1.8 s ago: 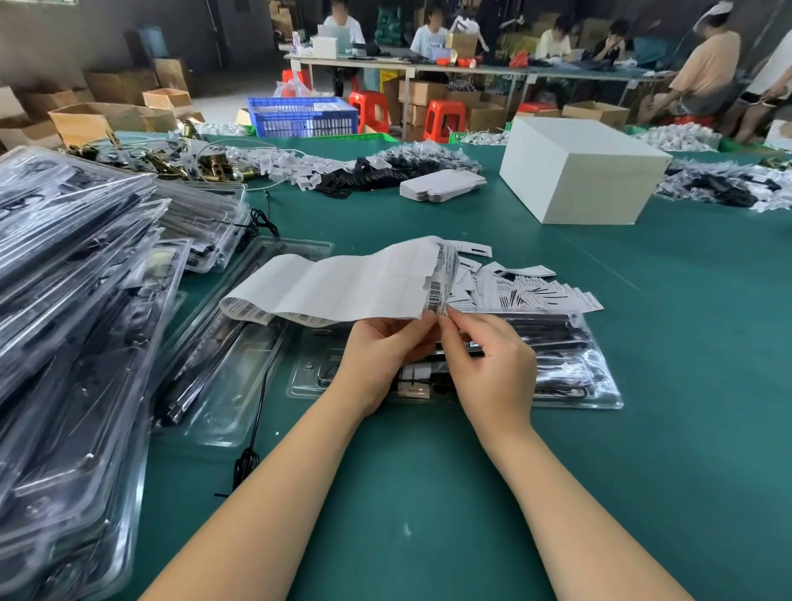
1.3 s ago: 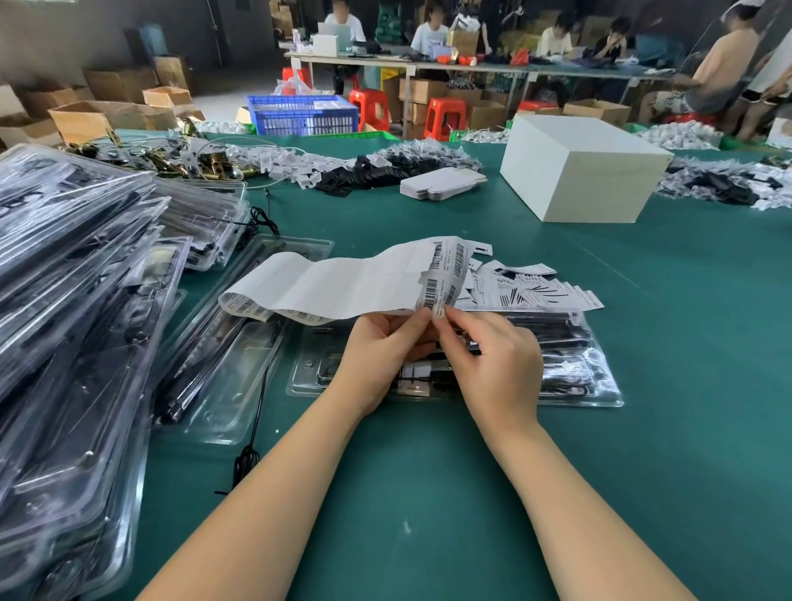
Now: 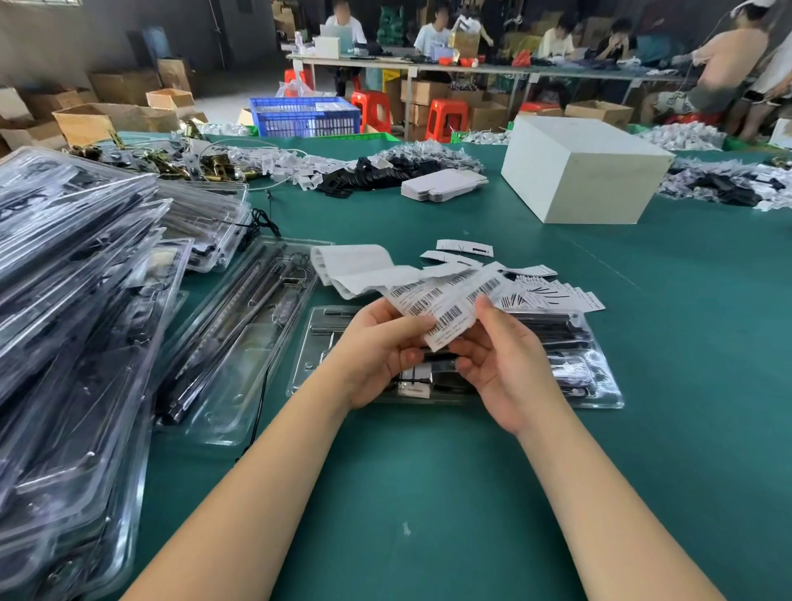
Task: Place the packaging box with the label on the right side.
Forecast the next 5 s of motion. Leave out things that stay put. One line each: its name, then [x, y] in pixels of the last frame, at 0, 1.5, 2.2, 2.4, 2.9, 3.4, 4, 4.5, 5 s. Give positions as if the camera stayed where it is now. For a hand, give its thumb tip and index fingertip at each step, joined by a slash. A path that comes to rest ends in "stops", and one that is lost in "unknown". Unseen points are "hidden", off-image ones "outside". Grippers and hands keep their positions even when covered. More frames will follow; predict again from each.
strip of barcode labels: [415, 288] [413, 270] [412, 283] [417, 277] [418, 255] [431, 264] [404, 279] [399, 255] [411, 262]
small barcode sticker: hidden hidden hidden [416, 308] [411, 298] [312, 266] [340, 279] [398, 320] [406, 314]
left hand: [435, 321]/[436, 301] [423, 315]/[422, 337] [418, 311]/[414, 339] [419, 313]/[415, 336] [388, 306]/[401, 320] [309, 270]/[316, 272] [327, 278]/[340, 292] [385, 308]/[391, 323] [391, 309]/[402, 323]
right hand: [470, 303]/[454, 304] [442, 325]/[438, 316] [442, 327]/[439, 321] [450, 321]/[445, 318] [485, 285]/[490, 283] [545, 187]/[543, 194] [430, 328]/[421, 310] [431, 303]/[427, 292] [405, 335]/[411, 330]

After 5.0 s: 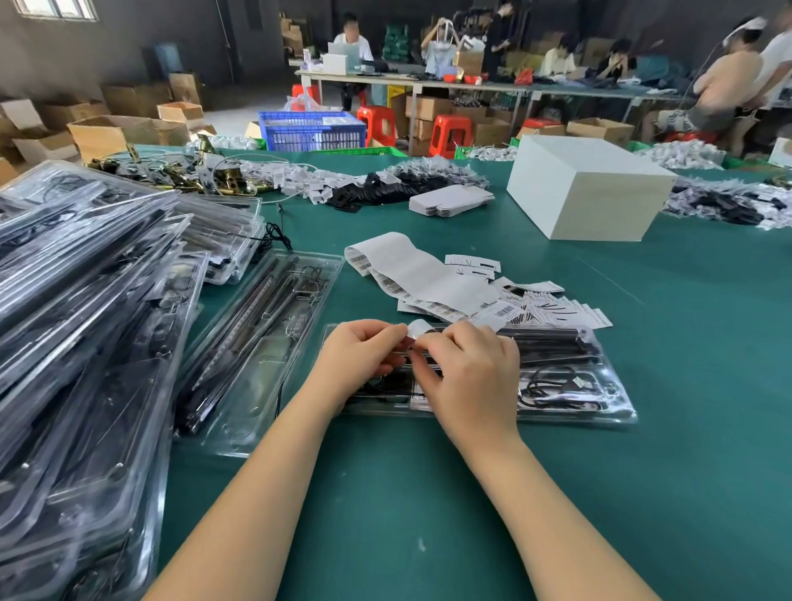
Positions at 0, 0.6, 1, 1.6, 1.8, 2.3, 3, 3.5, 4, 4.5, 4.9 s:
small barcode sticker: [420, 330] [417, 332] [422, 328] [440, 324] [441, 326] [441, 323] [430, 328] [402, 343] [377, 382] stops
left hand: [404, 324]/[416, 338] [408, 326]/[415, 346] [409, 317]/[421, 340] [424, 324]/[422, 327] [427, 330]/[422, 331] [418, 326]/[416, 327] [417, 321]/[413, 332] [382, 338]/[369, 352] [352, 375]/[339, 380] [356, 379]/[341, 375] [350, 376]/[345, 366]
right hand: [418, 351]/[424, 345] [424, 334]/[430, 340] [433, 332]/[438, 339] [461, 322]/[459, 330] [461, 324]/[462, 331] [459, 327]/[460, 331] [441, 332]/[444, 333] [420, 340]/[424, 360] [393, 371]/[402, 393] [403, 376]/[413, 374] [359, 412]/[356, 367]

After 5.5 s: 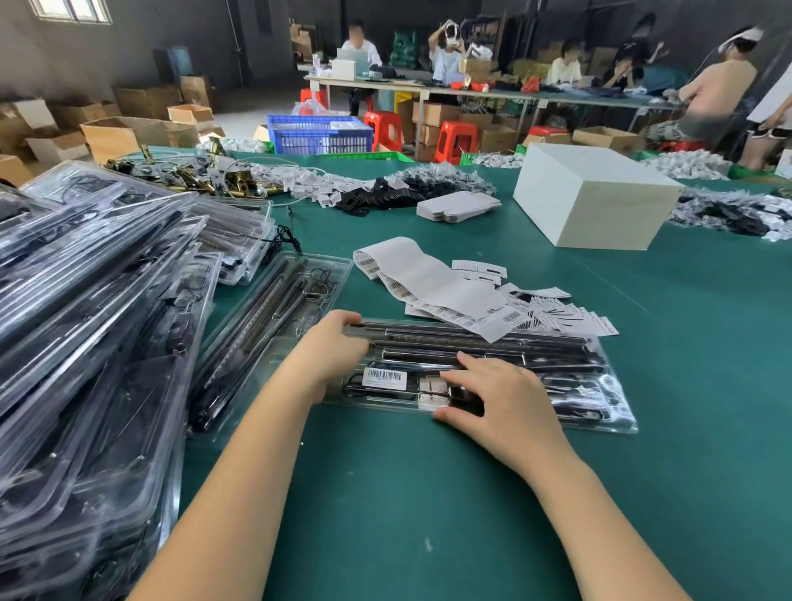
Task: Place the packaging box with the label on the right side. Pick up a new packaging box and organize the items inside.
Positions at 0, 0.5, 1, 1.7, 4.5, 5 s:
small barcode sticker: [385, 378] [414, 377] hidden hidden hidden hidden
clear blister pack of black rods: [473, 373] [492, 374] [548, 244] [723, 382] [727, 341] [727, 341]
clear blister pack of black rods: [267, 341] [267, 341] [267, 341] [267, 341] [427, 324] [375, 334]
black USB cable: hidden hidden hidden [266, 476] [484, 460] [462, 482]
left hand: [354, 344]/[359, 315] [362, 321]/[338, 309] [358, 304]/[366, 284] [389, 350]/[404, 344] [415, 325]/[426, 308] [409, 355]/[424, 323]
right hand: [432, 411]/[437, 369] [434, 425]/[444, 359] [614, 216]/[631, 209] [727, 330]/[757, 353] [451, 338]/[457, 328] [416, 388]/[435, 385]

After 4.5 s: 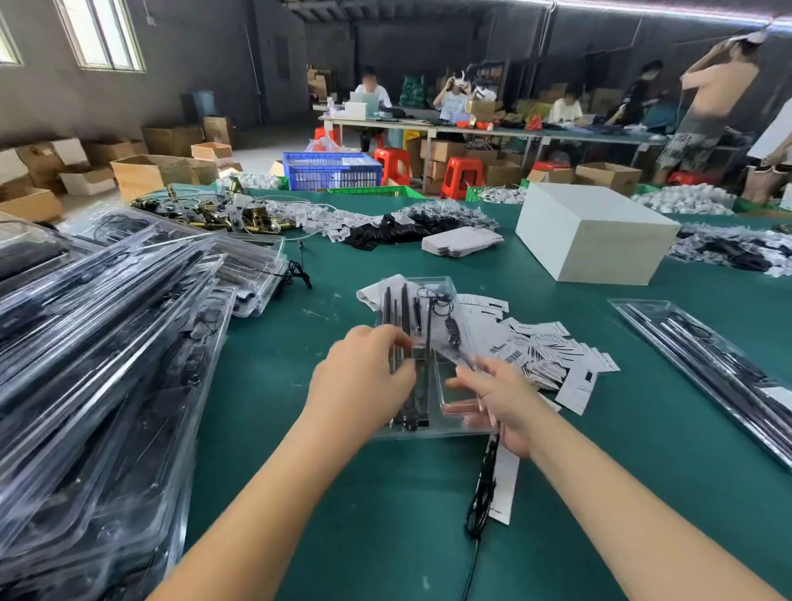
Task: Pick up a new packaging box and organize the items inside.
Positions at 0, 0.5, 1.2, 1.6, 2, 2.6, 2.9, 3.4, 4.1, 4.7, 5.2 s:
clear blister pack of black rods: [427, 359] [377, 368] [385, 371] [386, 376] [382, 369] [370, 360] stops
black USB cable: [481, 496] [461, 519] [515, 481] [493, 506] [482, 424] [435, 314] [423, 318] [449, 338] [460, 384] [468, 401] [465, 392]
left hand: [415, 361]/[426, 344] [411, 388]/[425, 356] [421, 395]/[447, 395] [469, 416]/[457, 403] [453, 409]/[450, 399] [444, 320]/[448, 336] [427, 320]/[430, 340] [439, 345]/[445, 348] [457, 386]/[454, 404] [454, 397]/[457, 418] [453, 388]/[455, 417]
right hand: [451, 373]/[457, 362] [417, 422]/[436, 419] [573, 535]/[580, 531] [498, 595]/[548, 581] [504, 393]/[521, 415] [451, 282]/[454, 282] [467, 355]/[485, 328] [479, 368]/[473, 379] [573, 355]/[560, 363] [543, 361]/[546, 362] [537, 359]/[545, 361]

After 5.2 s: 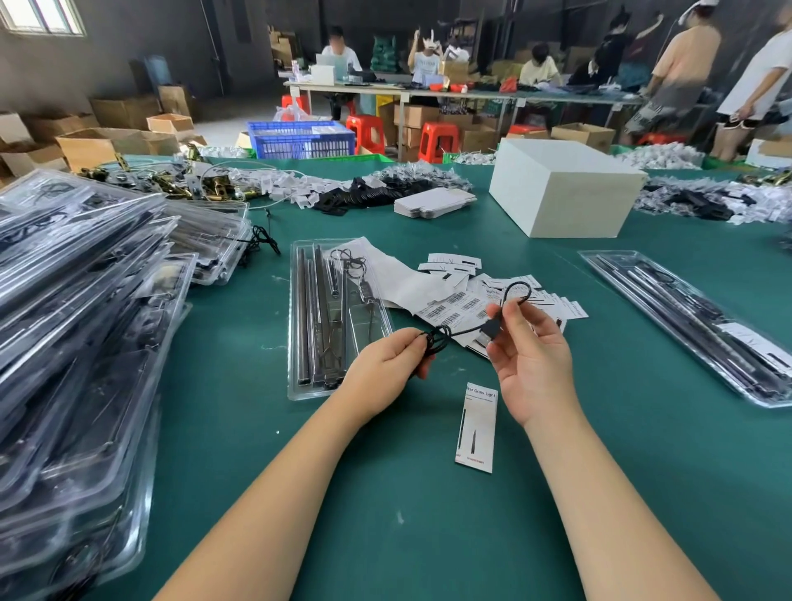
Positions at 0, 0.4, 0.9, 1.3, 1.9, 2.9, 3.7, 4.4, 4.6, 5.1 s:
black USB cable: [433, 340] [420, 337] [414, 335] [421, 336] [416, 335] [428, 316] [442, 338] [433, 344] [414, 343] [420, 291]
left hand: [423, 338]/[426, 367] [407, 318]/[412, 350] [422, 328]/[414, 352] [426, 333]/[434, 344] [422, 329]/[427, 347] [408, 344]/[419, 310] [395, 392]/[381, 309] [408, 364]/[395, 308] [394, 351]/[378, 306] [382, 350]/[365, 293]
right hand: [503, 303]/[512, 305] [422, 348]/[431, 343] [418, 344]/[418, 341] [424, 342]/[421, 333] [424, 341]/[416, 333] [423, 315]/[428, 348] [451, 319]/[441, 330] [438, 325]/[437, 333] [420, 324]/[417, 337] [435, 271]/[437, 299]

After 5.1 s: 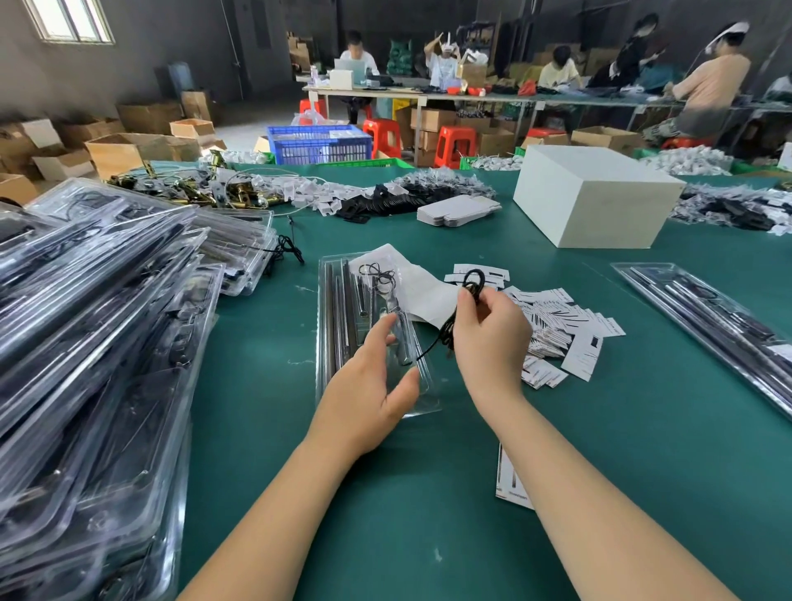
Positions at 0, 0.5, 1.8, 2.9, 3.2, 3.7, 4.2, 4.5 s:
black USB cable: [459, 312] [426, 334] [401, 361] stops
left hand: [417, 372]/[398, 310] [414, 374]/[398, 311] [421, 379]/[401, 313] [434, 411]/[408, 359] stops
right hand: [471, 289]/[474, 319] [427, 321]/[432, 342] [411, 343]/[421, 366] [418, 346]/[412, 354] [447, 335]/[443, 324] [467, 348]/[489, 324] [577, 344]/[580, 344] [573, 359]/[599, 339]

